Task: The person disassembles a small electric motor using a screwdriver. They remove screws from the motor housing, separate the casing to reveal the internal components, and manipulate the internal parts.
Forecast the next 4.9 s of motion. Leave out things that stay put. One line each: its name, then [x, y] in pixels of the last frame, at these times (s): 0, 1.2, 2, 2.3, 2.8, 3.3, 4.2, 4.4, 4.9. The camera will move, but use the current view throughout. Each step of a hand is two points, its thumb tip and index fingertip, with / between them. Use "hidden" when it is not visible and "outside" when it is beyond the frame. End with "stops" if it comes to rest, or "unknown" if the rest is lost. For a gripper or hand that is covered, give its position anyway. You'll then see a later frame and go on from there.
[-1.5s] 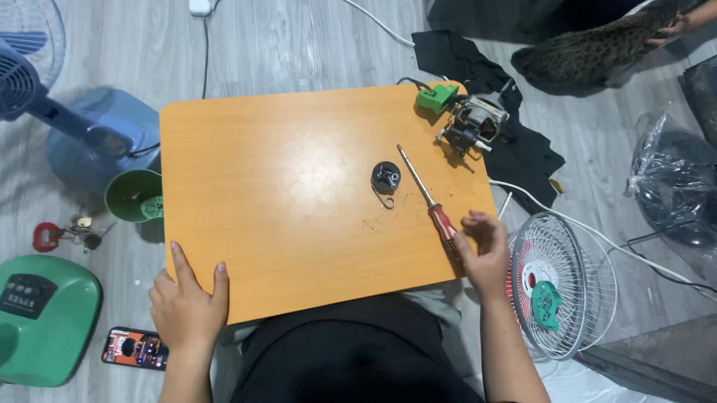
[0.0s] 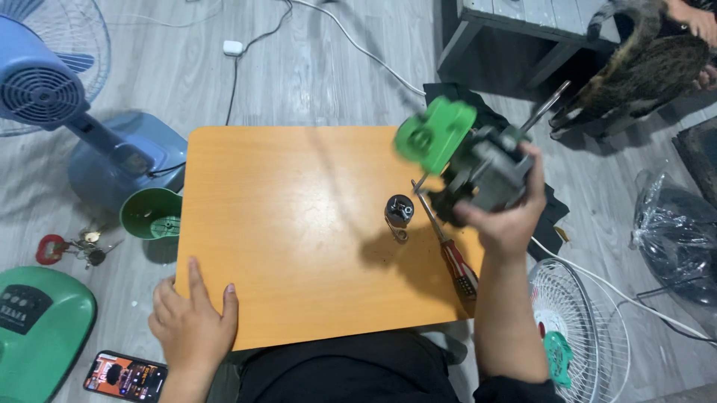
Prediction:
electric fan motor with green bracket and cable: [482, 174] [336, 228] [342, 223] [334, 219] [319, 220] [320, 222] [315, 216] [314, 220] [323, 221]
left hand: [229, 290]/[189, 265] [294, 236]/[289, 164] [350, 258]/[323, 187] [345, 256]/[315, 187] [336, 265]/[298, 176] [340, 265]/[303, 179] [324, 266]/[303, 187] [323, 271]/[306, 191] [341, 267]/[312, 189]
right hand: [456, 213]/[514, 143] [348, 241]/[349, 189] [382, 198]/[336, 209] [379, 206]/[336, 216] [355, 228]/[332, 235] [359, 236]/[340, 239] [334, 251]/[335, 231] [330, 258]/[336, 235] [358, 234]/[348, 214]

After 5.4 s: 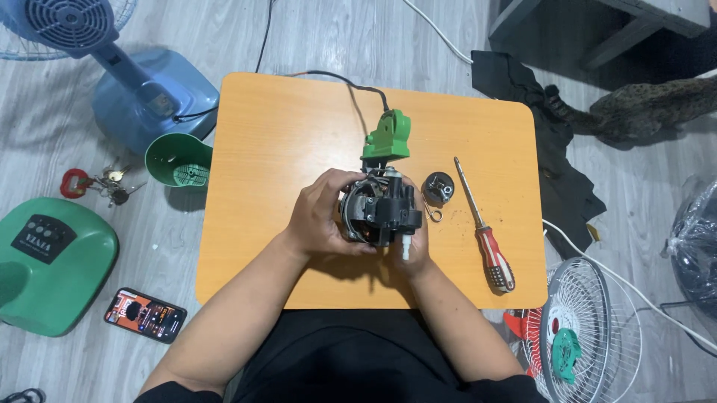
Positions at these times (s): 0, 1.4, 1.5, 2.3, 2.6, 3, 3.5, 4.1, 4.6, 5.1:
electric fan motor with green bracket and cable: [379, 204] [358, 193] [357, 194] [361, 203] [380, 227] [385, 227] [374, 203] [350, 181] [353, 179] [344, 177]
left hand: [380, 253]/[368, 172] [367, 247]/[345, 163] [365, 249]/[344, 162] [375, 252]/[346, 180] [376, 270]/[368, 192] [380, 268]/[367, 197] [377, 252]/[359, 178] [372, 230]/[323, 154] [374, 221]/[331, 152] [374, 224]/[327, 149]
right hand: [403, 240]/[399, 180] [362, 245]/[392, 176] [361, 247]/[395, 178] [371, 258]/[391, 182] [380, 269]/[397, 186] [372, 264]/[399, 184] [367, 260]/[406, 181] [352, 236]/[387, 172] [351, 238]/[389, 172] [342, 241]/[379, 175]

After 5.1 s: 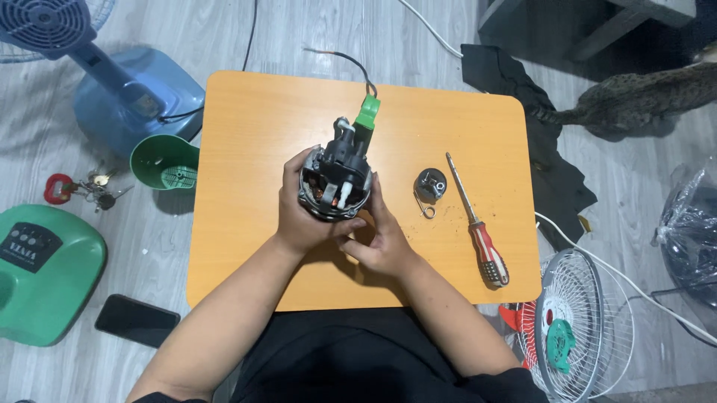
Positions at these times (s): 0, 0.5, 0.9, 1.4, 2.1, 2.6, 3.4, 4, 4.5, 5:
electric fan motor with green bracket and cable: [336, 177] [340, 173] [341, 179] [348, 185] [352, 191] [344, 194] [342, 200] stops
screwdriver with red and white handle: [475, 222] [475, 222] [475, 222] [474, 227] [491, 224] [505, 231] [460, 223] stops
left hand: [368, 224]/[318, 149] [360, 203]/[324, 148] [359, 205]/[327, 157] [361, 216]/[346, 162] [347, 219]/[356, 173] [336, 226]/[346, 174] [352, 229]/[362, 191] [365, 229]/[359, 188] [364, 234]/[355, 191] [362, 235]/[355, 190]
right hand: [337, 241]/[371, 174] [344, 229]/[355, 184] [352, 226]/[361, 193] [457, 250]/[481, 221] [507, 255]/[536, 251] [563, 252]/[583, 249] [522, 220]/[534, 218] [522, 219]/[533, 217] [520, 229]/[542, 225] [526, 226]/[544, 224]

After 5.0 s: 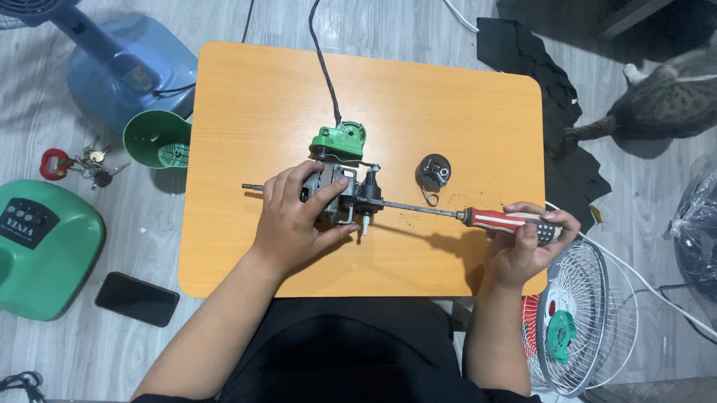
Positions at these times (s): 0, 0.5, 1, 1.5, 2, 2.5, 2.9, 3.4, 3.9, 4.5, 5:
screwdriver with red and white handle: [463, 215] [460, 208] [462, 212] [459, 212] [458, 209] [462, 212] [457, 211] [458, 213] [454, 202] [451, 205] [449, 207]
right hand: [534, 223]/[554, 221] [532, 217]/[551, 218] [538, 215]/[552, 214] [533, 221]/[549, 214] [533, 227]/[533, 218] [544, 212]/[549, 187] [553, 206]/[515, 197] [530, 218]/[550, 205] [534, 214]/[540, 187] [537, 207]/[518, 194] [513, 213]/[534, 198]

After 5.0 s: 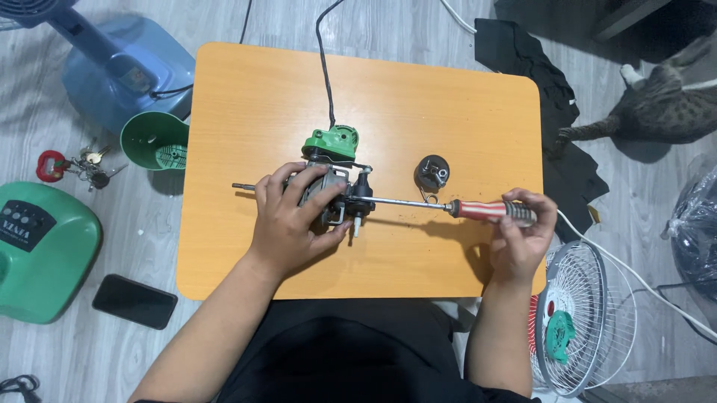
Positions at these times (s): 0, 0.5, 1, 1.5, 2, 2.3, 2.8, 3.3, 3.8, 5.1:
screwdriver with red and white handle: [447, 207] [447, 207] [449, 209] [452, 208] [450, 206] [451, 206] [449, 210] [454, 211] [466, 216] [537, 187]
left hand: [350, 220]/[348, 181] [350, 220]/[354, 186] [350, 221]/[354, 186] [349, 219]/[353, 186] [350, 220]/[354, 187] [349, 221]/[355, 189] [350, 221]/[355, 188] [352, 216]/[357, 193] [376, 213]/[369, 204] [420, 168]/[423, 149]
right hand: [511, 214]/[532, 198] [502, 221]/[524, 196] [516, 212]/[516, 208] [499, 224]/[540, 197] [513, 218]/[532, 196] [499, 219]/[534, 198] [514, 209]/[518, 201] [521, 210]/[527, 207] [535, 212]/[544, 210] [582, 213]/[574, 212]

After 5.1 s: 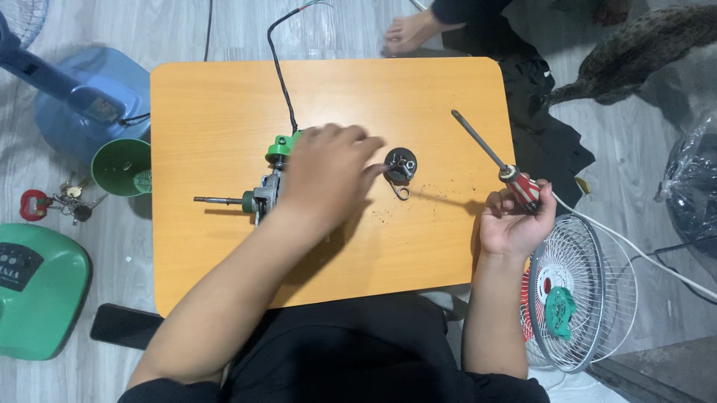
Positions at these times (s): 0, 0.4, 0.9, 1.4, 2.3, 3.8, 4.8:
electric fan motor with green bracket and cable: [280, 193] [294, 201] stops
screwdriver with red and white handle: [504, 169] [432, 190] [413, 200] [411, 201] [413, 206] [417, 205] [414, 199]
left hand: [378, 165]/[380, 147] [320, 225]/[305, 179] [314, 225]/[302, 183] [315, 226]/[301, 184] [312, 224]/[301, 185] stops
right hand: [550, 189]/[542, 189] [504, 185]/[507, 185] [480, 190]/[486, 190] [478, 188]/[483, 189] [477, 209]/[491, 205] [521, 212]/[505, 178] [475, 208]/[495, 179]

